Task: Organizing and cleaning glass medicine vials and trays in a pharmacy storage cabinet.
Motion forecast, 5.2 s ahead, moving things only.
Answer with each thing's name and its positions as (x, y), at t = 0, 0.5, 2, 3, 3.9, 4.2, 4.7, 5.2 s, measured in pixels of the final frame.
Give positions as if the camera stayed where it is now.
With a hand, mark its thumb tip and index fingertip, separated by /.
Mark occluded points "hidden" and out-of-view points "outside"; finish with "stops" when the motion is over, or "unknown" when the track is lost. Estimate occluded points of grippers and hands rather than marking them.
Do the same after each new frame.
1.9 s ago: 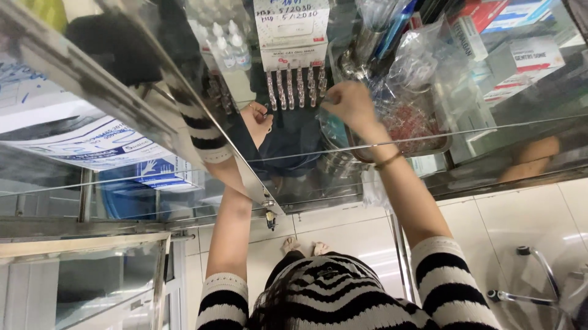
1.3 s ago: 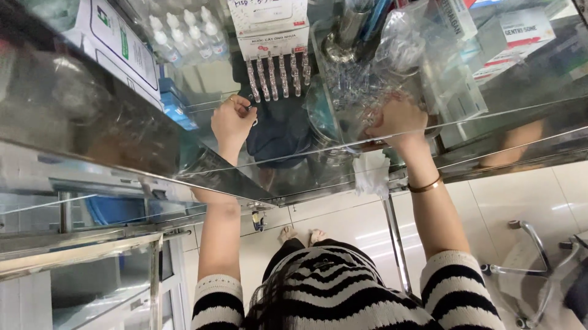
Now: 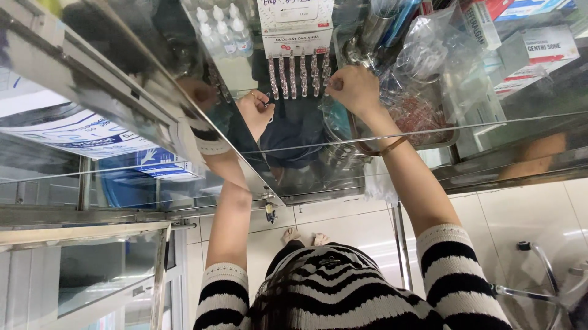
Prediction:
small clear glass ampoule: hidden hidden (306, 137) (275, 107) stops
left hand: (272, 105)/(266, 103) (274, 107)/(267, 103) (227, 140)/(232, 140) (278, 110)/(271, 111) (280, 109)/(273, 107) (281, 112)/(273, 107) (282, 111)/(273, 104) (283, 111)/(266, 104)
right hand: (329, 91)/(334, 85) (341, 94)/(345, 82) (311, 136)/(310, 133) (301, 155)/(298, 150) (379, 130)/(399, 134) (379, 130)/(395, 128) (338, 126)/(341, 119) (289, 108)/(294, 103)

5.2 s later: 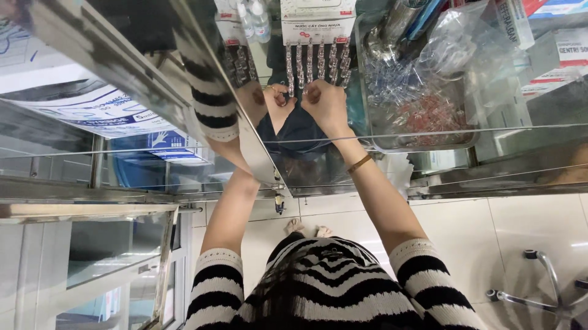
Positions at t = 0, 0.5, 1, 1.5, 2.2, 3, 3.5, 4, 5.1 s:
small clear glass ampoule: hidden hidden hidden hidden (410, 100) (328, 101) (336, 94) (315, 93) (313, 92)
left hand: (296, 99)/(280, 91) (295, 98)/(286, 94) (294, 98)/(286, 93) (293, 102)/(283, 90) (293, 100)/(284, 90) (237, 106)/(247, 112) (239, 105)/(244, 104) (296, 104)/(283, 90) (298, 101)/(289, 91)
right hand: (303, 96)/(308, 91) (302, 96)/(307, 93) (302, 96)/(307, 93) (391, 109)/(394, 106) (404, 103)/(408, 97) (339, 105)/(326, 105) (334, 105)/(325, 103) (316, 97)/(320, 91) (389, 105)/(394, 101)

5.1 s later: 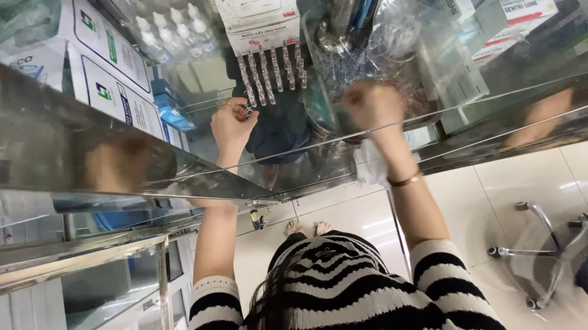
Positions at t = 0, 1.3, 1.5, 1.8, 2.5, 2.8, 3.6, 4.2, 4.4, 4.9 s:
small clear glass ampoule: hidden hidden hidden hidden (377, 95) (344, 89) (294, 95) stops
right hand: (343, 100)/(347, 96) (279, 102)/(283, 97) (278, 102)/(282, 98) (282, 107)/(287, 98) (377, 103)/(381, 95) (342, 93)/(343, 85) (293, 100)/(300, 98) (292, 101)/(300, 98) (308, 103)/(309, 94) (372, 102)/(365, 96)

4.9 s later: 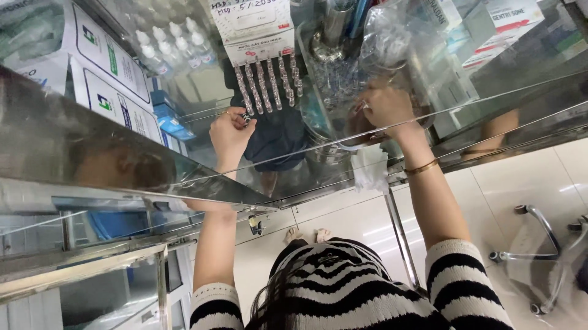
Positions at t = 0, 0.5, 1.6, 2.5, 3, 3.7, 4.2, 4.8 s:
small clear glass ampoule: (362, 107) (332, 100) (302, 97) (298, 103) stops
small clear glass ampoule: hidden hidden hidden hidden hidden (280, 153) (244, 124) (245, 125)
left hand: (254, 121)/(243, 113) (253, 120)/(242, 113) (254, 122)/(243, 114) (253, 125)/(242, 117) (253, 125)/(242, 118) (280, 163)/(278, 142) (256, 129)/(246, 130) (257, 131)/(244, 131)
right hand: (368, 107)/(361, 102) (330, 101)/(333, 95) (303, 102)/(304, 97) (377, 97)/(372, 96) (390, 108)/(391, 103) (280, 159)/(283, 151) (313, 133)/(318, 128) (358, 115)/(362, 110)

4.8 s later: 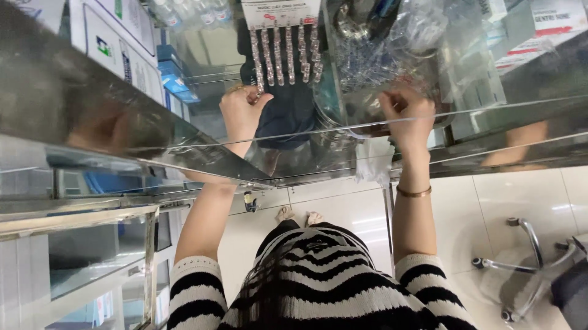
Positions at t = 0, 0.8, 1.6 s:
small clear glass ampoule: hidden (395, 103) (279, 95)
left hand: (272, 98)/(259, 96) (270, 98)/(256, 83) (269, 101)/(256, 89)
right hand: (382, 95)/(387, 91) (404, 107)/(402, 101) (279, 104)/(281, 95)

